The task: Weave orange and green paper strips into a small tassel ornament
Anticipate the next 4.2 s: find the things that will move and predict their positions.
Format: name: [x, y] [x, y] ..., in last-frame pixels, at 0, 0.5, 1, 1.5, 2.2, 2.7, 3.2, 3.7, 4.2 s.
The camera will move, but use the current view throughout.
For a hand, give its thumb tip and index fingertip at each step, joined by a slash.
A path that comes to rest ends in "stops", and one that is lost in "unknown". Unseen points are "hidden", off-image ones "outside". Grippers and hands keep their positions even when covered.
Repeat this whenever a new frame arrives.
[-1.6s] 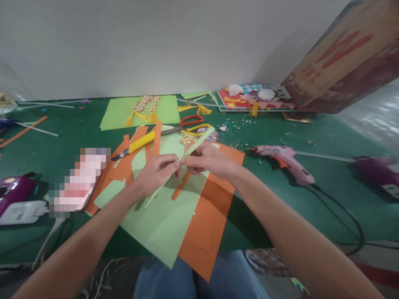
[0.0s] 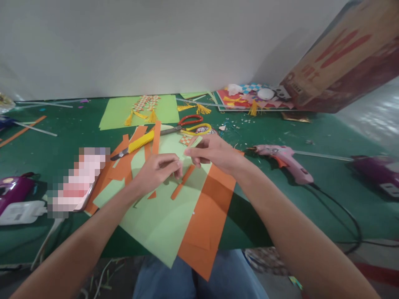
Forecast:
long light green paper strip: [173, 169] [162, 178] [165, 173] [162, 174] [161, 181] [160, 182] [158, 192] stops
left hand: [182, 162]/[180, 177] [182, 163]/[179, 178] [180, 158]/[177, 175] [178, 156]/[175, 171] [179, 164]/[176, 177] [179, 160]/[177, 175] [184, 159]/[182, 173] [183, 160]/[180, 175] [128, 142]/[113, 124]
right hand: [180, 153]/[194, 160] [176, 159]/[191, 163] [190, 141]/[199, 147] [182, 148]/[191, 150] [188, 160]/[187, 160] [185, 150]/[189, 152] [178, 155]/[191, 158] [176, 152]/[191, 157] [180, 148]/[191, 153]

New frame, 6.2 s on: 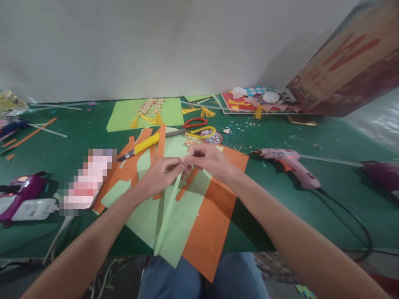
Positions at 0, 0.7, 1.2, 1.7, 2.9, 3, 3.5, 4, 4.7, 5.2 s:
long light green paper strip: [170, 206] [168, 190] [165, 193] [167, 191] [187, 206] [186, 206] [190, 207] [190, 206] [188, 209] [187, 204]
left hand: [187, 165]/[186, 178] [187, 162]/[187, 176] [183, 164]/[184, 179] [185, 164]/[187, 179] [186, 161]/[186, 173] [186, 161]/[184, 173] [185, 164]/[184, 174] [189, 164]/[183, 174] [189, 166]/[184, 176] [186, 158]/[184, 170]
right hand: [178, 159]/[195, 163] [185, 150]/[193, 156] [187, 163]/[191, 163] [184, 152]/[189, 155] [182, 155]/[187, 161] [182, 157]/[188, 162] [180, 157]/[191, 163] [178, 157]/[190, 163] [179, 155]/[192, 161] [182, 148]/[191, 157]

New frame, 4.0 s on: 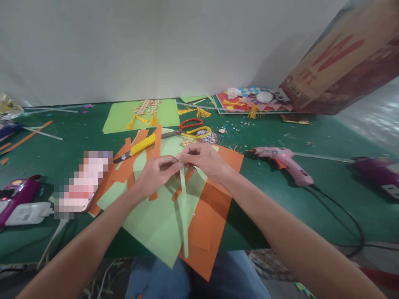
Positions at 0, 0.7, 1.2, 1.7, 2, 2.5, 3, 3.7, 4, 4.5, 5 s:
long light green paper strip: [185, 206] [183, 209] [182, 204] [189, 192] [189, 193] [179, 177] [174, 169] [166, 153] [151, 146] [145, 137] [168, 153]
left hand: [183, 164]/[179, 175] [184, 167]/[179, 176] [181, 158]/[179, 170] [176, 150]/[177, 158] [178, 150]/[174, 164] [169, 145]/[171, 150] [164, 141]/[168, 146] [171, 147]/[172, 155] [154, 138]/[156, 148] [158, 137]/[161, 149] [173, 153]/[172, 166]
right hand: [172, 158]/[184, 163] [173, 156]/[186, 161] [176, 149]/[186, 157] [171, 155]/[174, 163] [172, 157]/[183, 164] [171, 162]/[180, 169] [171, 166]/[180, 170] [172, 163]/[178, 168] [169, 169]/[176, 173] [167, 169]/[173, 173] [176, 149]/[182, 158]

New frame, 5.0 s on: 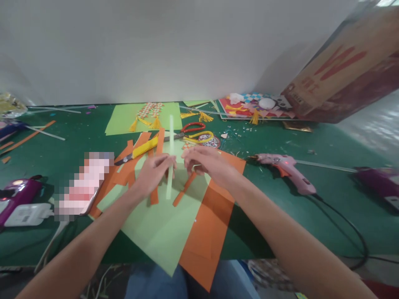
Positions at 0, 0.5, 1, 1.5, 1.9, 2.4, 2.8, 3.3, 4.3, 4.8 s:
long light green paper strip: [171, 158] [186, 174] [183, 174] [174, 166] [176, 171] [177, 182] [163, 199] [167, 212] [172, 212] [167, 211]
left hand: [176, 157]/[175, 171] [186, 162]/[192, 171] [186, 173]/[189, 175] [176, 163]/[176, 169] [175, 170]/[175, 174] [182, 176]/[178, 181] [182, 159]/[181, 175] [183, 166]/[186, 178] [184, 168]/[183, 185] [182, 169]/[183, 186]
right hand: [180, 154]/[185, 163] [182, 153]/[190, 164] [177, 158]/[191, 169] [173, 159]/[180, 163] [180, 155]/[189, 164] [195, 145]/[201, 156] [182, 155]/[185, 166] [178, 160]/[187, 168] [177, 155]/[188, 166] [179, 153]/[189, 164]

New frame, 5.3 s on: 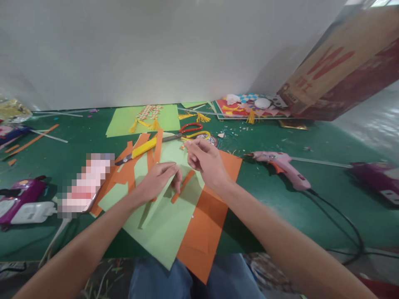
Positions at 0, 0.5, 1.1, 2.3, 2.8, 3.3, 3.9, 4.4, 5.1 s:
long light green paper strip: [165, 188] [172, 173] [172, 172] [170, 178] [171, 179] [171, 179] [171, 189] [165, 196] [168, 196]
left hand: [178, 167]/[179, 183] [178, 166]/[179, 181] [181, 164]/[181, 180] [179, 168]/[177, 190] [180, 172]/[176, 192] [182, 173]/[176, 192] [183, 169]/[187, 185] [182, 167]/[181, 182] [183, 168]/[183, 186]
right hand: [184, 140]/[193, 151] [176, 146]/[192, 160] [171, 154]/[187, 164] [178, 167]/[183, 170] [187, 167]/[193, 171] [203, 151]/[210, 154] [180, 156]/[193, 161] [175, 161]/[189, 165] [179, 147]/[190, 159]

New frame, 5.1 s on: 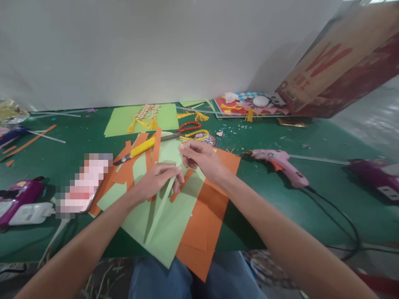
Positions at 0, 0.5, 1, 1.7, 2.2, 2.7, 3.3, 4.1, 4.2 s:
long light green paper strip: [166, 195] [169, 199] [176, 186] [173, 178] [178, 194] stops
wide orange paper strip: [156, 153] [156, 153] [156, 153] [156, 153] [150, 149] [153, 150] [150, 149] [175, 156] [176, 156]
short light green paper strip: hidden hidden hidden hidden [166, 175] [164, 173] [165, 183] stops
left hand: [182, 168]/[181, 185] [183, 170]/[182, 192] [163, 150]/[166, 155] [180, 168]/[177, 178] [153, 152]/[152, 158] [155, 154]/[154, 150] [154, 144]/[149, 137] [179, 158]/[177, 155] [181, 155]/[179, 159]
right hand: [177, 146]/[188, 158] [176, 147]/[187, 159] [189, 147]/[193, 151] [190, 138]/[193, 145] [193, 144]/[195, 142] [166, 170]/[163, 169] [161, 168]/[160, 174] [178, 145]/[186, 159] [178, 145]/[186, 158]

